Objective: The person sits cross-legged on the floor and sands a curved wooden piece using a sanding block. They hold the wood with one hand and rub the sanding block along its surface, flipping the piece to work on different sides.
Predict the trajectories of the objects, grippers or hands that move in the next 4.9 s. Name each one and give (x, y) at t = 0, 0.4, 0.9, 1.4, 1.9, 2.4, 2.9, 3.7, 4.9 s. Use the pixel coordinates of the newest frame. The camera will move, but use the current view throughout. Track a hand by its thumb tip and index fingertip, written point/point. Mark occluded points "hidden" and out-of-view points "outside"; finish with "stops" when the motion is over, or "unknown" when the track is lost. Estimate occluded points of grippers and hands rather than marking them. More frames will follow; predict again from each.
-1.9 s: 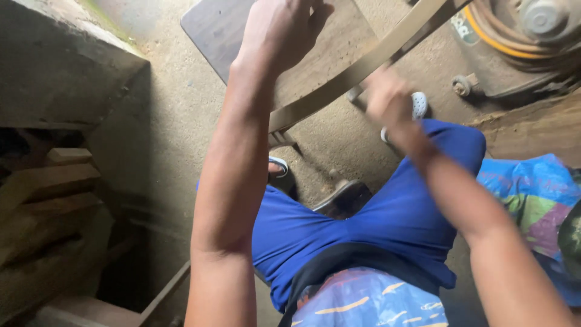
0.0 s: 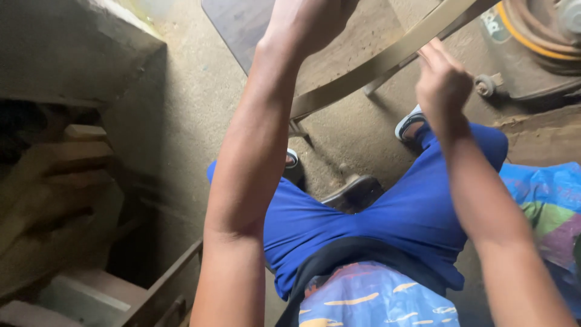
small pinkish-red sandpaper piece: hidden hidden (348, 161) (328, 120) (312, 126) (368, 104) (342, 117) (338, 125) (330, 125)
left hand: (356, 12)/(356, 8) (399, 133)/(410, 117) (356, 160)/(359, 168) (283, 85)/(274, 75) (277, 89)/(281, 85) (293, 82)/(280, 76) (286, 80)/(285, 78) (288, 76)/(290, 77) (284, 80)/(287, 82)
right hand: (418, 61)/(416, 55) (407, 127)/(420, 107) (351, 175)/(342, 156) (335, 128)/(323, 116) (317, 128)/(305, 118) (357, 107)/(351, 100) (347, 128)/(336, 121) (345, 125)/(337, 118) (341, 129)/(326, 118)

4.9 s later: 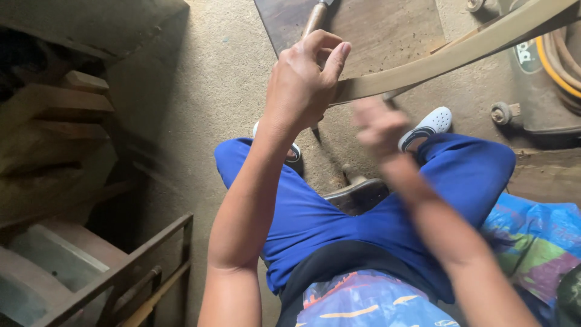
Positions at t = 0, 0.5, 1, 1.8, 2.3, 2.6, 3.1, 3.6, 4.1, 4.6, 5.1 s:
small pinkish-red sandpaper piece: (362, 113) (332, 117) (374, 107) (373, 109) (425, 97) (370, 114) (420, 95) (406, 97) (356, 112) (353, 116) (392, 101)
right hand: (373, 119)/(360, 105) (336, 118)/(329, 105) (369, 106)/(363, 97) (370, 106)/(361, 97) (413, 97)/(412, 89) (373, 103)/(374, 101) (404, 91)/(412, 97) (414, 99)/(406, 91) (376, 123)/(368, 110) (370, 120)/(360, 100) (393, 94)/(389, 94)

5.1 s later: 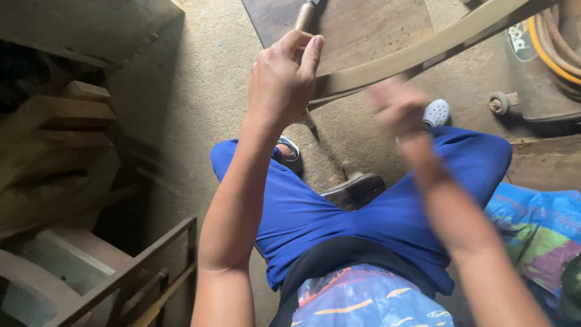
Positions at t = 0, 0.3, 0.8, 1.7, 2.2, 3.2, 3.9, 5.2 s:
small pinkish-red sandpaper piece: (378, 94) (335, 110) (340, 118) (391, 96) (366, 103) (343, 115) (328, 114) (330, 113)
right hand: (377, 88)/(374, 88) (360, 111)/(355, 111) (352, 108)/(339, 98) (388, 93)/(376, 90) (369, 101)/(356, 94) (340, 103)/(335, 99) (338, 104)/(330, 100) (347, 118)/(333, 96)

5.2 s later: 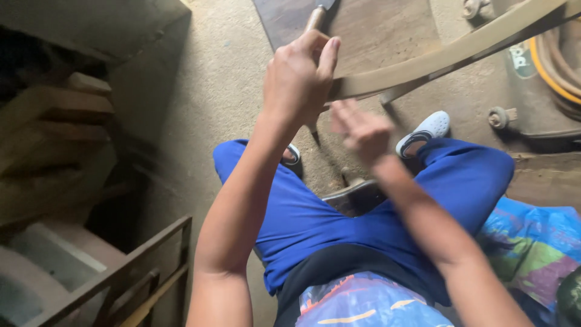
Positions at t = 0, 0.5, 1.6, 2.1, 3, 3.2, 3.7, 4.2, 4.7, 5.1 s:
small pinkish-red sandpaper piece: (339, 118) (372, 106) (389, 104) (350, 114) (340, 118) (371, 110) (355, 111) (331, 116) (335, 116) (322, 122)
left hand: (336, 42)/(331, 51) (334, 45)/(324, 56) (345, 54)/(332, 66) (345, 53)/(331, 62) (344, 53)/(331, 63) (342, 50)/(329, 62) (343, 50)/(329, 63) (341, 47)/(330, 60) stops
right hand: (355, 124)/(342, 101) (375, 111)/(366, 97) (374, 106)/(377, 91) (361, 122)/(351, 112) (353, 112)/(340, 102) (361, 106)/(355, 97) (354, 109)/(343, 101) (330, 109)/(328, 116) (334, 111)/(335, 109) (324, 117)/(326, 116)

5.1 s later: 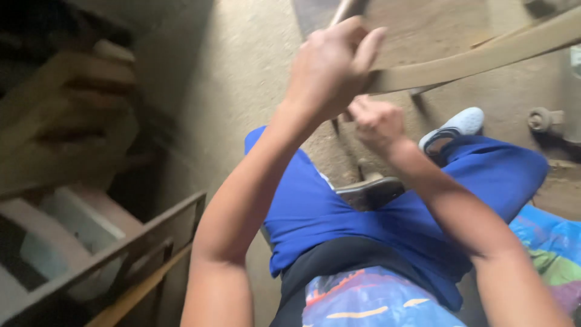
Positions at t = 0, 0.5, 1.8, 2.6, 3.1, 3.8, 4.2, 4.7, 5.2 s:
small pinkish-red sandpaper piece: (350, 114) (384, 111) (391, 108) (359, 111) (379, 107) (378, 113) (353, 113) (384, 114) (359, 114)
right hand: (353, 109)/(356, 108) (374, 99)/(373, 99) (388, 102)/(377, 101) (360, 112)/(354, 102) (376, 95)/(403, 89) (379, 105)/(371, 98) (369, 110)/(364, 112) (386, 101)/(369, 106) (363, 105)/(361, 110)

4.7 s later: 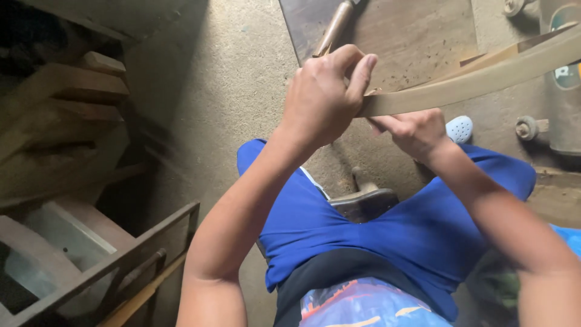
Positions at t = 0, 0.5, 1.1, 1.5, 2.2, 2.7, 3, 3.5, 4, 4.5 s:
small pinkish-red sandpaper piece: (376, 128) (352, 128) (347, 128) (364, 121) (364, 128) (350, 128) (375, 128) (351, 129) (364, 120) (364, 121)
left hand: (373, 57)/(360, 74) (374, 58)/(361, 73) (376, 54)/(363, 72) (376, 56)/(363, 72) (369, 54)/(354, 74) (366, 61)/(353, 82) (376, 75)/(368, 65) (370, 53)/(371, 52) (373, 50)/(362, 73) (373, 52)/(366, 74)
right hand: (378, 115)/(361, 121) (355, 120)/(354, 125) (353, 119)/(344, 115) (363, 119)/(351, 115) (365, 117)/(356, 112) (361, 123)/(357, 130) (376, 123)/(365, 114) (357, 116)/(355, 124) (370, 112)/(361, 120) (369, 113)/(355, 121)

